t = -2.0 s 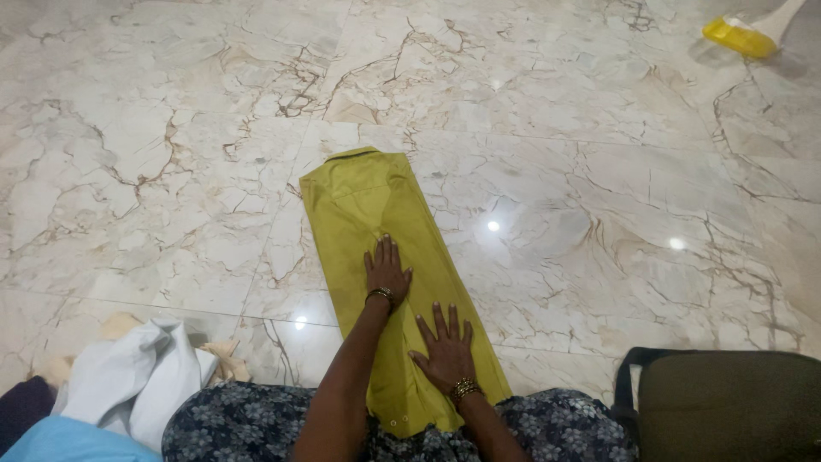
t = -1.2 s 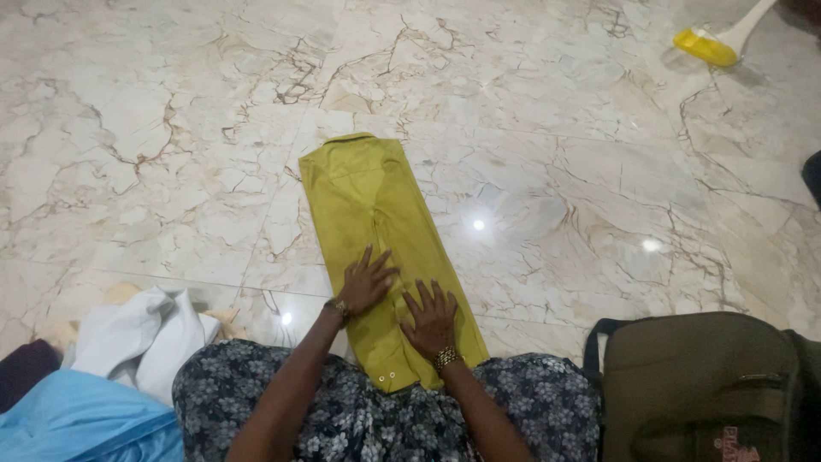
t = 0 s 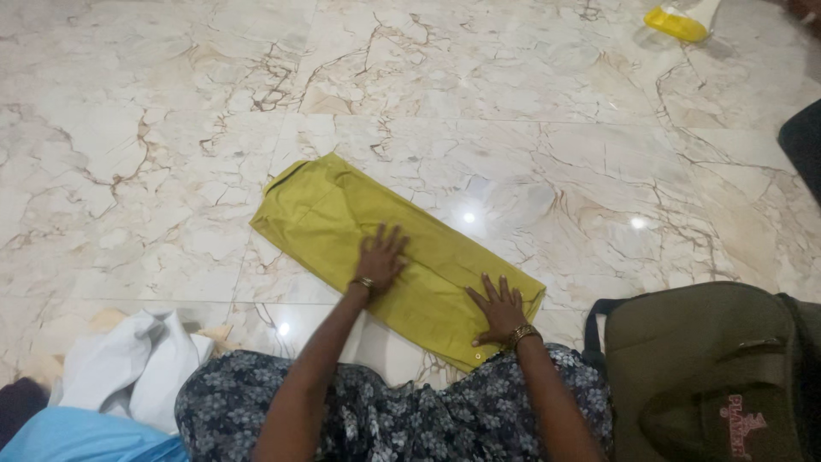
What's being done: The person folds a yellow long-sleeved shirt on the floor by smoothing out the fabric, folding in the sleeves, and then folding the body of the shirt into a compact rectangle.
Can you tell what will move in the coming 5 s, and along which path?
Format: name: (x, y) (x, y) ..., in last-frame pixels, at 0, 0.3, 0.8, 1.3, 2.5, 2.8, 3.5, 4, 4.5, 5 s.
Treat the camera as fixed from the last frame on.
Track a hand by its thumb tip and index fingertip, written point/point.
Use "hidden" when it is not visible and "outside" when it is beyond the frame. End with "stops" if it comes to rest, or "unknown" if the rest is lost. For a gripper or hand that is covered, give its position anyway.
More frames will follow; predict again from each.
yellow long-sleeved shirt: (398, 262) (403, 249) (404, 252) (380, 284) (392, 285) stops
left hand: (406, 261)/(406, 234) (358, 226)/(361, 204) (378, 246)/(380, 225) (353, 283)/(350, 261) (407, 291)/(403, 265) (381, 284)/(375, 261) (389, 271)/(373, 249) (409, 269)/(408, 244) (407, 270)/(399, 242) (408, 272)/(393, 239)
right hand: (475, 349)/(467, 288) (477, 324)/(485, 289) (475, 300)/(498, 269) (480, 292)/(496, 264) (466, 287)/(485, 264) (470, 288)/(489, 266) (473, 285)/(492, 265) (416, 273)/(426, 246) (412, 266)/(423, 243) (477, 259)/(488, 240)

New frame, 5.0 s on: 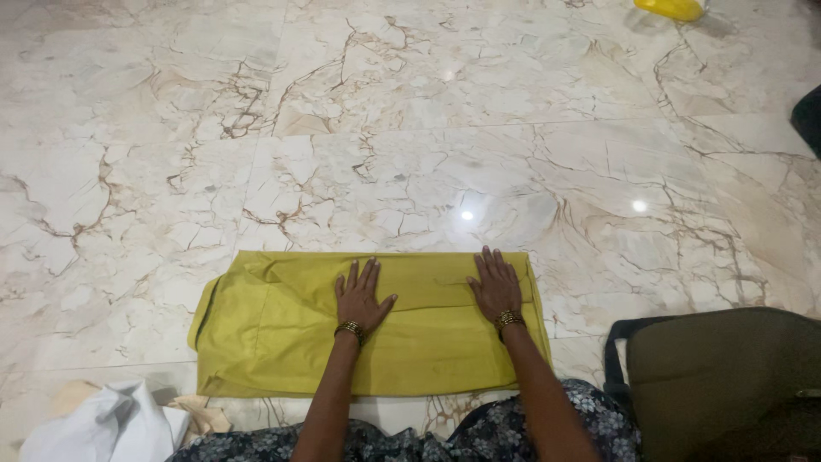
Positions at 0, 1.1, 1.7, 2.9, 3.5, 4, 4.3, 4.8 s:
left hand: (395, 298)/(376, 263) (305, 274)/(282, 253) (300, 275)/(278, 253) (365, 333)/(364, 305) (379, 329)/(372, 301) (388, 348)/(379, 318) (398, 346)/(384, 314) (499, 301)/(487, 268)
right hand: (470, 276)/(480, 254) (472, 282)/(483, 257) (472, 281)/(485, 256) (460, 325)/(469, 297) (468, 310)/(472, 283) (477, 322)/(480, 294) stops

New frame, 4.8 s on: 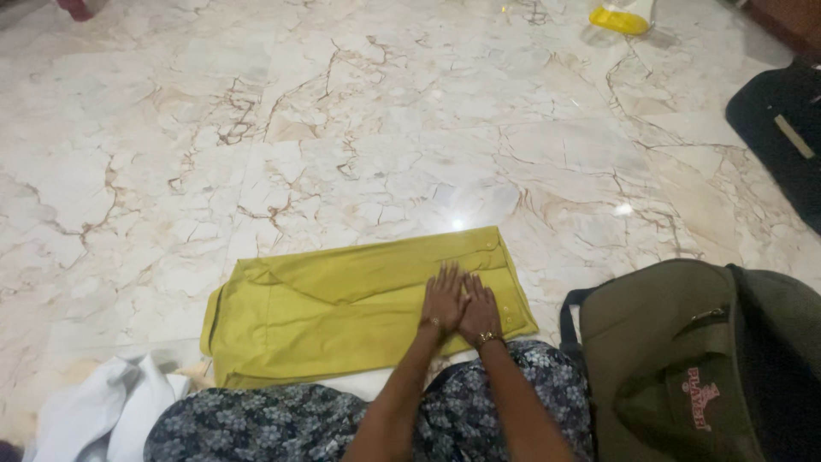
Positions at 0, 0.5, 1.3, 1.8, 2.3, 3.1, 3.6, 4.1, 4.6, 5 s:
left hand: (467, 281)/(457, 253) (404, 300)/(397, 274) (365, 348)/(348, 308) (361, 360)/(346, 312) (361, 362)/(349, 314) (341, 315)/(353, 299) stops
right hand: (451, 307)/(455, 284) (452, 308)/(451, 284) (410, 303)/(424, 267) (456, 290)/(426, 277) (350, 338)/(355, 308) (377, 309)/(367, 302) (361, 309)/(361, 306) (466, 253)/(463, 243) (422, 292)/(424, 265) (414, 302)/(430, 278)

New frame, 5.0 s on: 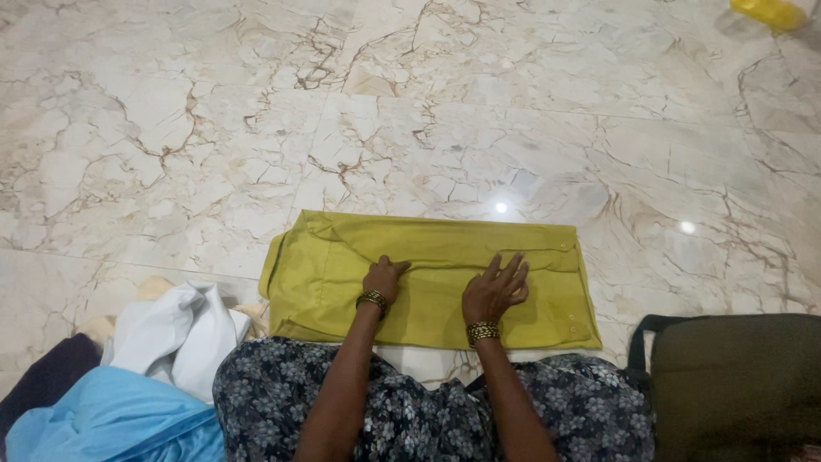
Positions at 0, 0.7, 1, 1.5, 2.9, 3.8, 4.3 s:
left hand: (393, 273)/(409, 262) (401, 288)/(404, 261) (402, 288)/(401, 260) (440, 309)/(430, 275) (438, 308)/(429, 275) (441, 307)/(431, 273) (437, 295)/(432, 269)
right hand: (475, 275)/(495, 254) (569, 290)/(587, 285) (571, 297)/(585, 288) (465, 270)/(464, 266) (502, 239)/(532, 211) (569, 286)/(585, 293) (558, 279)/(577, 278)

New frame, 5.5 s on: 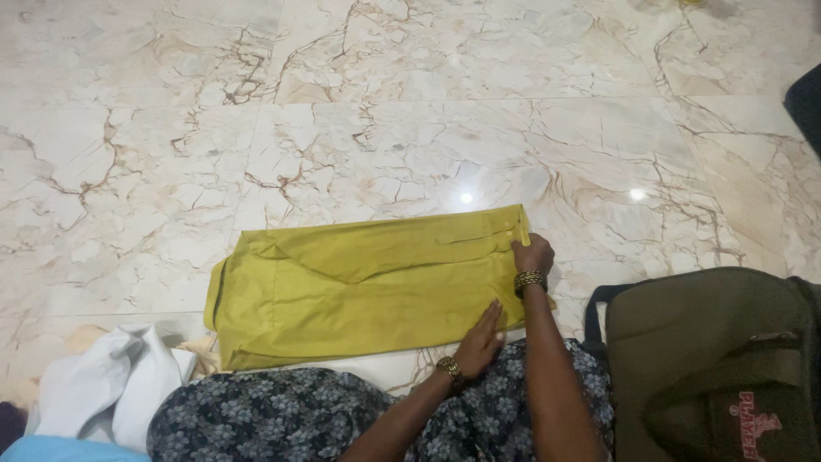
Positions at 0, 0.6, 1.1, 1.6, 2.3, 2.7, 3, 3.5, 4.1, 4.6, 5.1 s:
yellow long-sleeved shirt: (369, 286) (345, 287) (339, 284) (339, 290) (339, 294) (349, 285) (417, 249) (400, 251) stops
left hand: (498, 332)/(498, 302) (387, 299)/(417, 286) (408, 305)/(396, 283) (410, 314)/(399, 284) (461, 363)/(455, 321) (461, 367)/(462, 329) (439, 336)/(448, 338) (396, 314)/(393, 302) (392, 319)/(381, 286) (404, 324)/(397, 294) (376, 321)/(379, 288)
right hand: (512, 240)/(522, 238) (393, 264)/(407, 246) (417, 287)/(434, 262) (432, 320)/(437, 303) (396, 255)/(415, 225) (407, 251)/(429, 223) (472, 264)/(512, 261) (448, 290)/(468, 262) (436, 296)/(455, 268) (428, 304)/(435, 275) (444, 301)/(444, 277)

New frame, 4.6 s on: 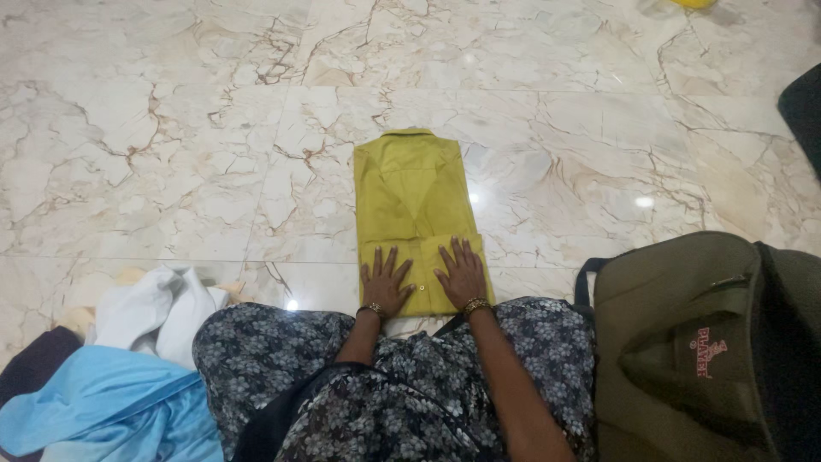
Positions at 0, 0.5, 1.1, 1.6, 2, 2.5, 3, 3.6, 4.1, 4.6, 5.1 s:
yellow long-sleeved shirt: (417, 223) (417, 223) (419, 228) (415, 227) (417, 225) (418, 226) (417, 226) (409, 208) (410, 223) (411, 228) (416, 238)
left hand: (413, 287)/(408, 260) (387, 283)/(392, 254) (357, 272)/(377, 255) (354, 279)/(370, 255) (358, 271)/(368, 255) (358, 269)/(368, 250) (365, 266)/(371, 250) (366, 252)/(363, 261) (371, 272)/(360, 280) (361, 279)/(351, 279) (414, 270)/(409, 245)
right hand: (435, 270)/(442, 245) (450, 269)/(451, 249) (485, 257)/(468, 252) (484, 258)/(476, 250) (487, 252)/(476, 246) (484, 249)/(474, 243) (478, 251)/(474, 248) (479, 240)/(482, 239) (473, 242)/(474, 245) (471, 266)/(482, 273) (411, 270)/(419, 241)

